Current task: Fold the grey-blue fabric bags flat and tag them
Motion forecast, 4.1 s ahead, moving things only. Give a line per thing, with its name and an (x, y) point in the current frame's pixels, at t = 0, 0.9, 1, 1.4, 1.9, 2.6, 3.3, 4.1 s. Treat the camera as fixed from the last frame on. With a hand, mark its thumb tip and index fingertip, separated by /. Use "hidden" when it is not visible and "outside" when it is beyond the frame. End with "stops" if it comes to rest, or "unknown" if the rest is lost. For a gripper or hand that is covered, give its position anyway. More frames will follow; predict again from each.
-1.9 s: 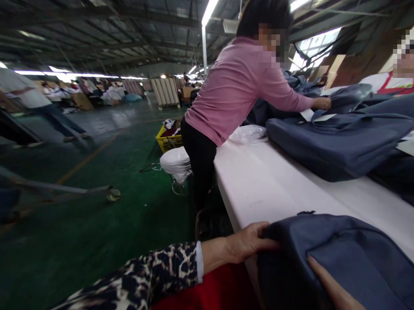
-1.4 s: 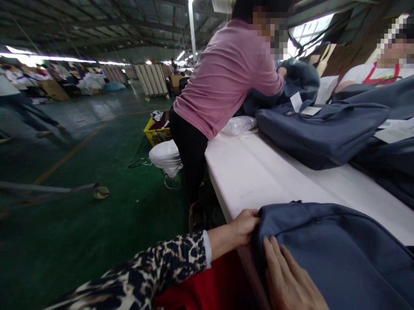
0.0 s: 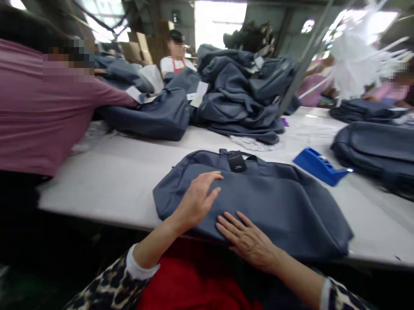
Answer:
grey-blue fabric bag with black tag: (252, 205) (243, 187) (243, 185) (249, 184) (261, 188) (247, 186) (243, 190) (235, 178)
left hand: (216, 189)/(221, 179) (308, 274)/(324, 220) (299, 256)/(325, 227) (298, 224)/(324, 228) (308, 239)/(339, 247) (293, 247)/(322, 250) (284, 256)/(323, 259) (281, 237)/(311, 234)
right hand: (233, 243)/(217, 228) (353, 247)/(356, 228) (338, 241)/(341, 220) (331, 231)/(331, 210) (359, 243)/(335, 231) (329, 213)/(322, 224) (357, 241)/(340, 248) (335, 220)/(331, 215)

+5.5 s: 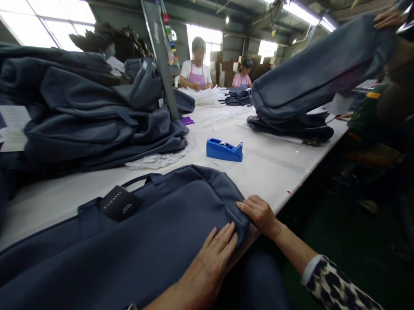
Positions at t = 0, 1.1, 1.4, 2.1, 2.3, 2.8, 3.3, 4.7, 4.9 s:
grey-blue fabric bag with black tag: (126, 241) (121, 244) (132, 249) (84, 279) (38, 308) outside hidden (129, 289) (128, 278)
left hand: (221, 262)/(239, 236) (217, 254)/(236, 232) (193, 269)/(219, 249) (170, 265)/(183, 254) (145, 270)/(162, 258) outside/(91, 285) unknown
right hand: (240, 208)/(234, 206) (216, 206)/(208, 193) (216, 207)/(210, 193) (233, 201)/(224, 187) (253, 227)/(245, 209) (224, 255)/(223, 244) unknown

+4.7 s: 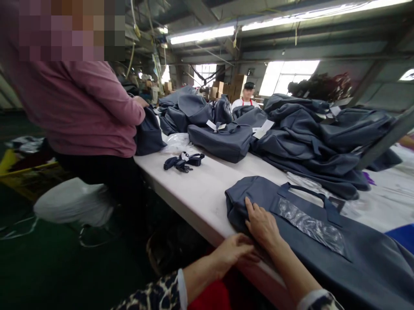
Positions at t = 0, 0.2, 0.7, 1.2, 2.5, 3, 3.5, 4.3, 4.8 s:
grey-blue fabric bag with black tag: (314, 245) (313, 240) (312, 238) (308, 240) (294, 238) (282, 228) (282, 231) (293, 243) (300, 241)
left hand: (255, 244)/(251, 239) (233, 209)/(226, 203) (239, 203)/(234, 198) (235, 205)/(234, 199) (236, 195)/(232, 182) unknown
right hand: (249, 218)/(248, 198) (257, 208)/(252, 198) (258, 209)/(251, 198) (255, 225)/(244, 210) (323, 275)/(321, 252) (324, 276)/(322, 251) (364, 300)/(362, 276) outside/(364, 279) outside/(363, 282)

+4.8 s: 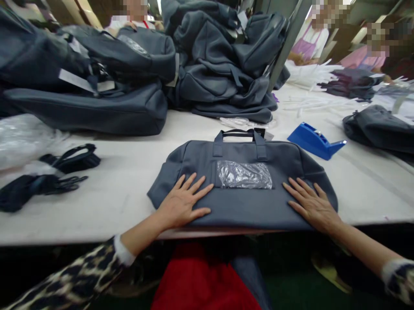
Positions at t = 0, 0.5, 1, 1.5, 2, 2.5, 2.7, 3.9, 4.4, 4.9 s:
left hand: (208, 211)/(213, 186) (204, 212)/(201, 187) (250, 199)/(248, 179) (246, 200)/(246, 176) (245, 198)/(244, 175) (245, 198)/(244, 175) (243, 196)/(242, 174) (234, 188)/(235, 166) (221, 182)/(231, 165) (224, 179)/(232, 165)
right hand: (290, 202)/(283, 185) (290, 200)/(283, 183) (283, 177)/(277, 172) (232, 134)/(234, 131) (236, 148)/(233, 146) (238, 162)/(240, 158) (235, 166)/(242, 164) (248, 197)/(243, 195) (234, 192)/(236, 181) (236, 184)/(235, 182)

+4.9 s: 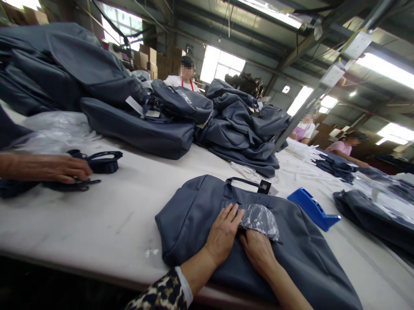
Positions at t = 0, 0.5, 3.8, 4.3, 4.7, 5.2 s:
grey-blue fabric bag with black tag: (254, 239) (255, 241) hidden hidden (282, 221) (237, 215)
left hand: (231, 224)/(242, 211) (241, 231)/(247, 215) unknown
right hand: (241, 233)/(239, 230) (241, 247)/(239, 236) unknown

